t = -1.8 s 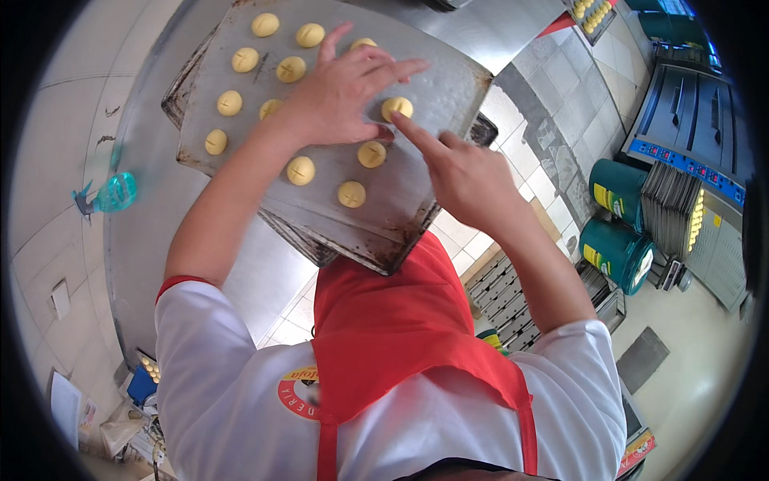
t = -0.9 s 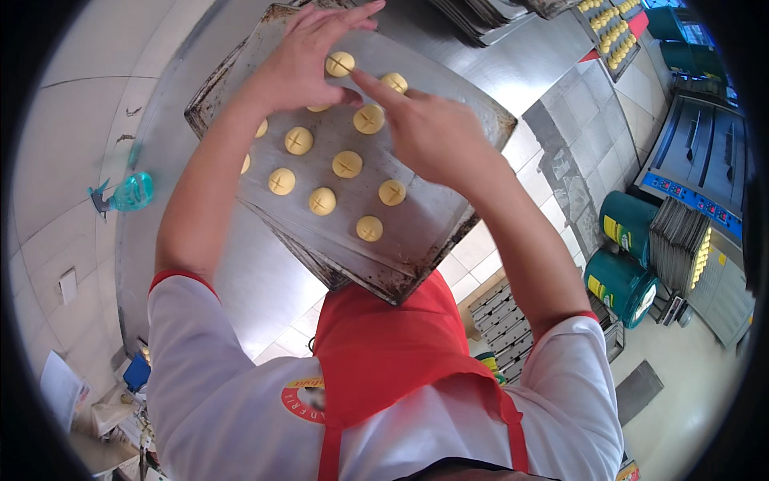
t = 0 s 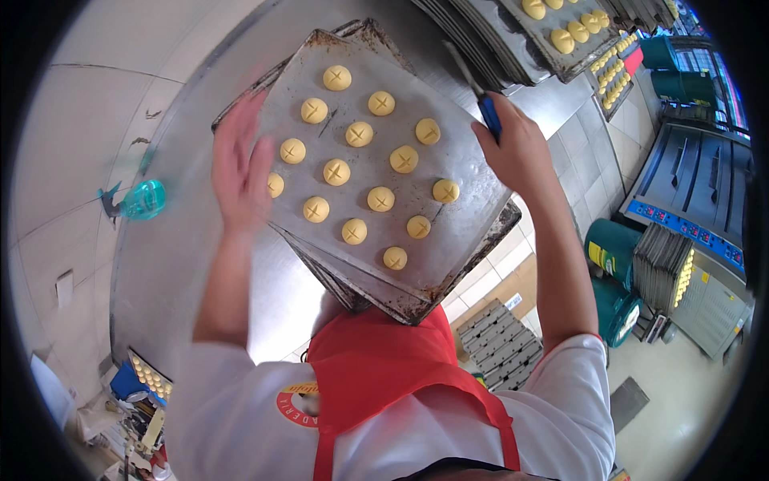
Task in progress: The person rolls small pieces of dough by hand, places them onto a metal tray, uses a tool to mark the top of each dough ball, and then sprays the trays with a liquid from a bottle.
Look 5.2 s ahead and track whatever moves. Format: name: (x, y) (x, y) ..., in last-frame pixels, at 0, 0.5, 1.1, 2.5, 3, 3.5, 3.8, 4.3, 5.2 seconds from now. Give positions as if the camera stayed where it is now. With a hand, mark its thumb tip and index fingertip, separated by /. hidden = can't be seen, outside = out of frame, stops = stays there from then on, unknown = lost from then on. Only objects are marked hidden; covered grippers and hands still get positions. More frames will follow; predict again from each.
blue-handled utility knife: (481, 99) (510, 173) (264, 252) (181, 186) stops
teal spray bottle: (138, 200) (138, 200) (138, 200) (262, 355) (361, 315) (352, 366) (349, 394) (435, 358) (643, 127)
metal tray with 15 dough balls: (375, 166) (373, 177) (360, 198) stops
metal tray with 24 dough balls: (151, 378) (151, 378) (151, 378) (164, 381) (185, 380) (239, 334) (254, 320) (267, 308) (267, 308)
left hand: (268, 137)/(246, 97) (324, 244)/(296, 233) (274, 369)/(267, 360) (197, 379)/(195, 373) (226, 372)/(226, 364) (303, 331)/(294, 320) (333, 324)/(335, 312) (333, 344)/(331, 343) (466, 272)/(459, 268)
right hand: (482, 122)/(486, 93) (500, 180)/(505, 165) (252, 245)/(251, 231) (264, 332)/(263, 326) (384, 279)/(389, 274) (355, 318)/(355, 315) (304, 362)/(313, 345) (441, 265)/(430, 254) (623, 60)/(607, 60)

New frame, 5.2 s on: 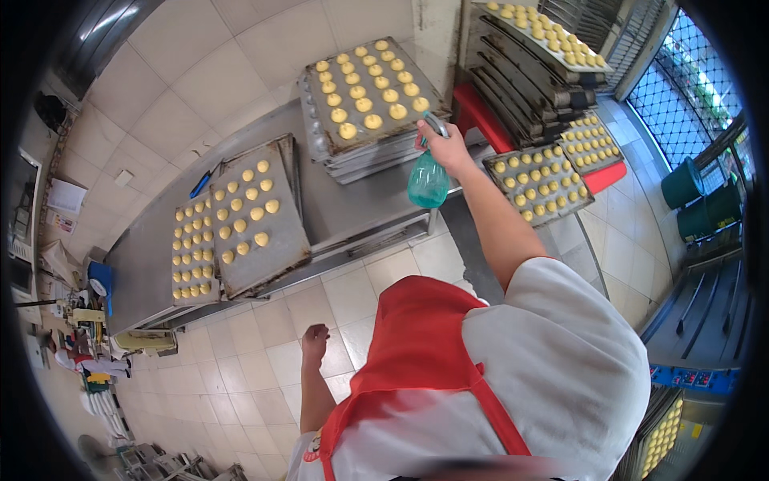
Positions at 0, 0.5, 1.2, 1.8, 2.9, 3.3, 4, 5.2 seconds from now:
teal spray bottle: (429, 174) (553, 257) (599, 204) (614, 183) (583, 106) (605, 56) (611, 83) (614, 198)
left hand: (323, 330)/(323, 328) (411, 411)/(406, 407) (482, 326)/(473, 325) (530, 306)/(520, 307) (593, 292)/(583, 299) (569, 280)/(559, 283) (532, 292)/(528, 293) (555, 272)/(546, 273)
right hand: (416, 125)/(418, 135) (556, 216)/(556, 224) (603, 175)/(600, 182) (614, 154)/(612, 163) (572, 84)/(573, 90) (599, 32)/(594, 31) (594, 51)/(589, 50) (609, 167)/(608, 174)

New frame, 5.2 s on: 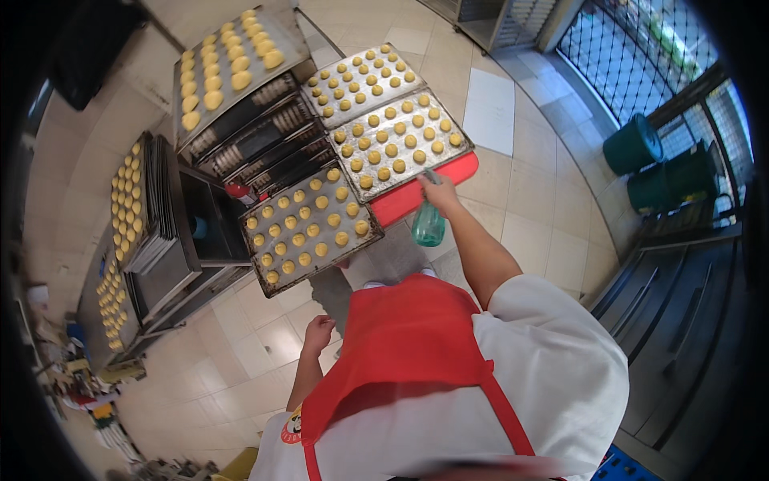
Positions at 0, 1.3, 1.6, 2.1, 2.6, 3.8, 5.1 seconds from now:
teal spray bottle: (429, 219) outside outside outside (394, 468) (73, 338) (29, 255)
left hand: (333, 320)/(330, 318) (417, 324)/(418, 318) (402, 373)/(401, 367) (392, 395)/(394, 384) (271, 397)/(269, 384) (91, 379)/(81, 372) (125, 392)/(124, 390)
right hand: (417, 175)/(419, 183) outside outside outside (407, 459)/(414, 457) (72, 345)/(67, 327) unknown

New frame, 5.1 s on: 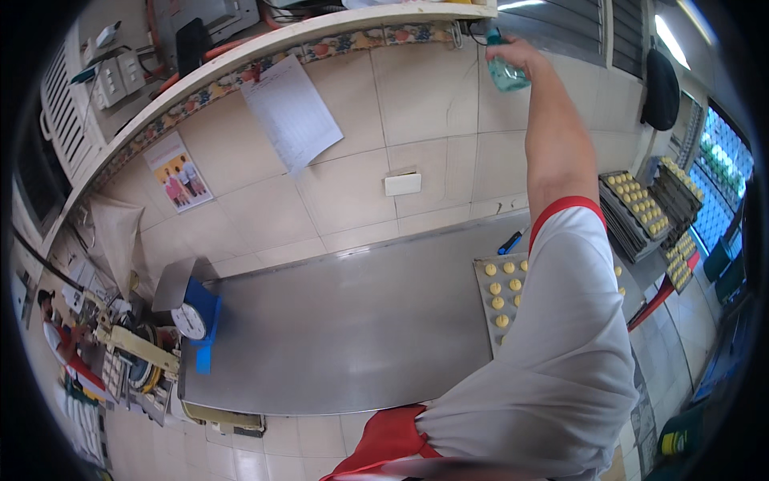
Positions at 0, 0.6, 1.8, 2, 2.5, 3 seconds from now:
teal spray bottle: (506, 67) (473, 54) hidden hidden hidden hidden
left hand: (279, 475)/(271, 469) (284, 426)/(276, 424) outside outside outside unknown
right hand: (487, 55)/(495, 41) (463, 56)/(482, 30) (256, 405)/(252, 399) (179, 443)/(182, 442) (118, 460)/(120, 457) (155, 430)/(159, 430)

